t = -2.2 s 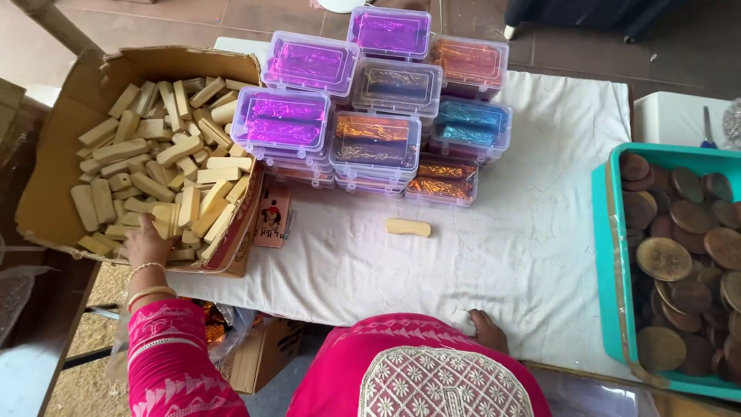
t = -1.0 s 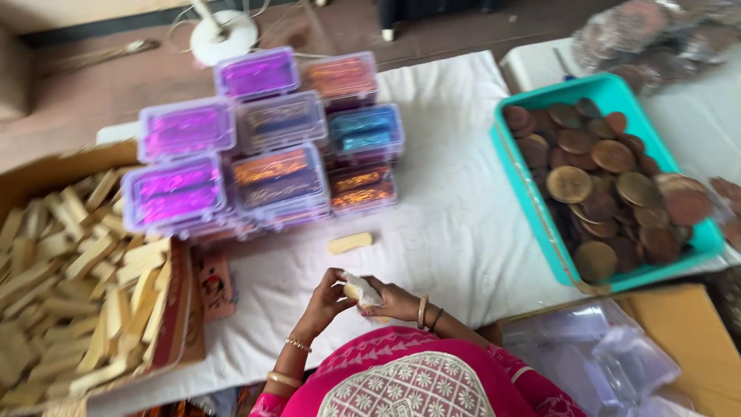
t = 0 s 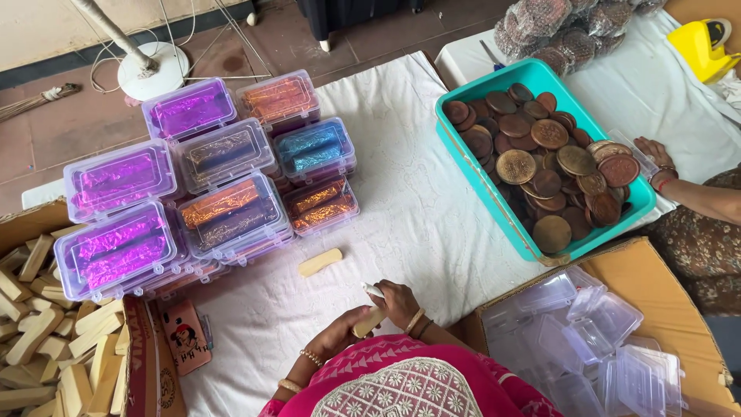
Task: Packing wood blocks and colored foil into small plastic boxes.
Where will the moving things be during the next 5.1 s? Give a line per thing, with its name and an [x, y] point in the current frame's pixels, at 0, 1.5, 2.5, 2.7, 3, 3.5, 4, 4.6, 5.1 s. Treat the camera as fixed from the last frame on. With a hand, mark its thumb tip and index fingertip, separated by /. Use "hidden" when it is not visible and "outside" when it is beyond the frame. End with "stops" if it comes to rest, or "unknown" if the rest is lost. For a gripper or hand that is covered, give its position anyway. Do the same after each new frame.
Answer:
pale wood block: [321, 262] [321, 262] [356, 305] [359, 294] [348, 282] [324, 268] [316, 268] stops
pale wood block: [369, 322] [318, 257] [346, 297] [349, 287] [340, 275] [321, 263] [314, 264] stops
white wiping cloth: [374, 291] [392, 287] [353, 274] [368, 261] [371, 291] [387, 289] [382, 291] [377, 295] [345, 299]
left hand: [365, 308]/[375, 313] [311, 275]/[307, 256] [346, 307]/[350, 299] [347, 306]/[349, 292] [338, 295]/[333, 274] [317, 284]/[311, 258] [308, 297]/[289, 266] [284, 377]/[272, 355] outside/[236, 404]
right hand: [370, 294]/[373, 289] [383, 292]/[390, 289] [354, 275]/[355, 274] [372, 263]/[356, 264] [379, 274]/[365, 276] [391, 282]/[385, 286] [381, 285]/[381, 289] [369, 290]/[370, 294] [334, 303]/[337, 296]

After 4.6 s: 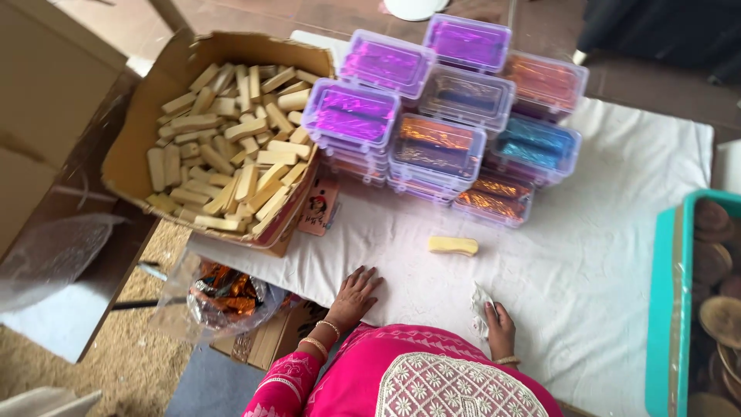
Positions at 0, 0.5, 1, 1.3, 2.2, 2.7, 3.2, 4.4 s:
white wiping cloth: [480, 309] [449, 288] [412, 236] stops
orange foil sheet: hidden hidden hidden [236, 282] [277, 295] [405, 291] [482, 302] [277, 303]
left hand: [376, 301]/[381, 278] [330, 303]/[334, 286] [240, 300]/[235, 290] [225, 289]/[224, 281] [262, 287]/[260, 280] [403, 269]/[405, 265] [454, 318]/[465, 289] [257, 316]/[259, 302]
right hand: [488, 303]/[483, 305] [452, 285]/[457, 282] [416, 257]/[415, 251] [407, 279]/[406, 271] [416, 279]/[415, 273] [421, 296]/[418, 279] [505, 306]/[505, 299] [433, 300]/[429, 295]

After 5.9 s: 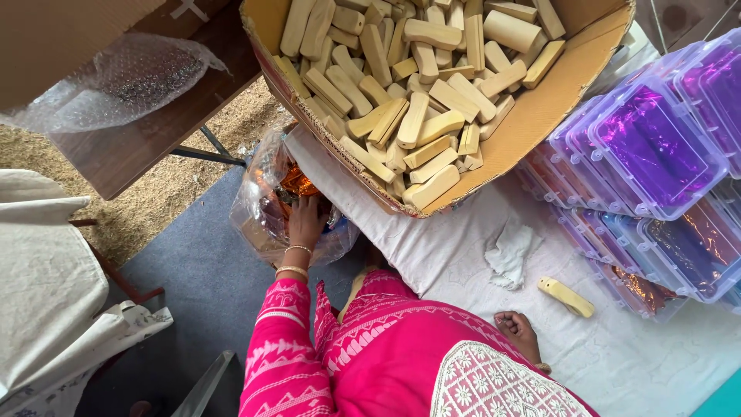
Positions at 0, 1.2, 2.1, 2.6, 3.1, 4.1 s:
blue and silver foil sheet: hidden [333, 230] [333, 230] [321, 227] [317, 240] [399, 278]
small orange foil piece: hidden hidden hidden hidden [324, 239] [433, 285]
left hand: [324, 212]/[316, 202] [332, 225]/[329, 222] [305, 214]/[303, 205] [307, 205]/[303, 189] [295, 222]/[298, 204] [373, 255]/[367, 238]
right hand: [496, 320]/[495, 318] [496, 323]/[495, 320] [500, 324]/[498, 320] [503, 322]/[500, 318] [502, 320]/[500, 315] [428, 288]/[428, 289]

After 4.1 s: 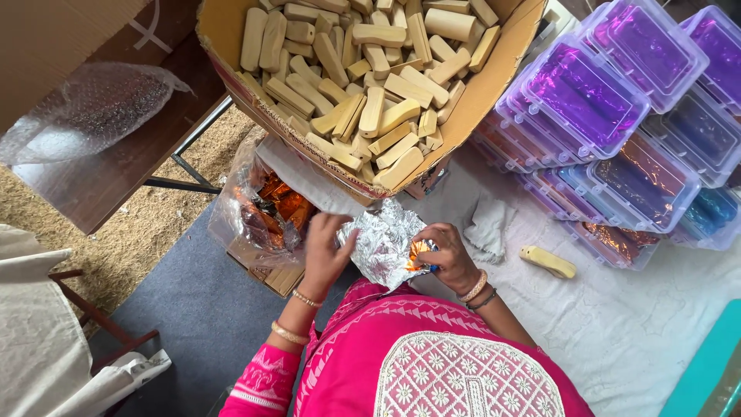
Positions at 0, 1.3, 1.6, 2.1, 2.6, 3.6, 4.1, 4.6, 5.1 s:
pale wood block: [546, 264] [546, 264] [546, 264] [546, 264] [546, 264] [546, 264] [546, 264] [546, 264] [592, 352]
pale wood block: [549, 259] [549, 259] [549, 259] [549, 259] [549, 259] [549, 259] [549, 259] [549, 259] [599, 352]
blue and silver foil sheet: [384, 242] [466, 259] [505, 269] [580, 316] [597, 342] [594, 343] [545, 328] [540, 322] [559, 316]
small orange foil piece: [420, 254] [303, 223] [277, 210] [300, 217] [321, 236] stops
left hand: [361, 236]/[353, 221] [316, 235]/[316, 229] [325, 243]/[321, 239] [310, 227]/[306, 224] [529, 315]/[548, 280] [549, 361]/[564, 353] [523, 309]/[531, 287] [506, 293]/[509, 276] [535, 284]/[540, 277]
right hand: [418, 263]/[418, 263] [489, 284]/[496, 282] [524, 298]/[530, 297] [585, 346]/[593, 342] [602, 356]/[602, 354] [560, 339]/[561, 324] [550, 323]/[543, 311] [564, 300]/[571, 279] [591, 364]/[609, 360]

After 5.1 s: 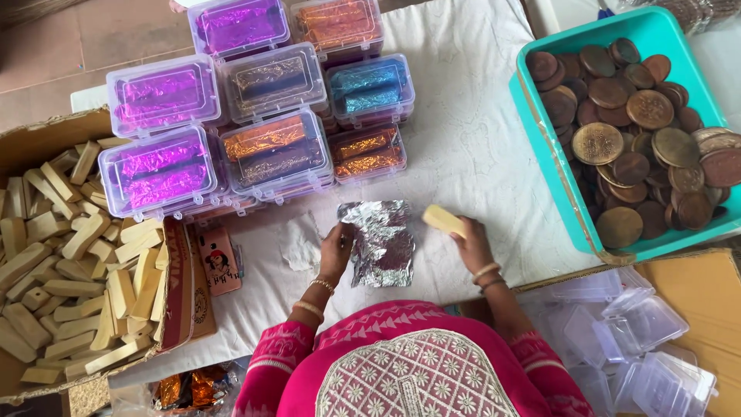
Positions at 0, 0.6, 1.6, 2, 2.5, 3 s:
pale wood block: [443, 224] [397, 229] [382, 236] [383, 238] [382, 238] [374, 240]
pale wood block: [446, 219] [401, 223] [382, 225] [384, 228] [383, 228] hidden
left hand: [352, 235]/[348, 229] [370, 243]/[367, 214] [370, 245]/[368, 220] stops
right hand: [451, 233]/[458, 216] [408, 237]/[406, 228] [395, 240]/[394, 217] [392, 213]/[392, 196] [389, 216]/[392, 211] [393, 248]/[390, 237]

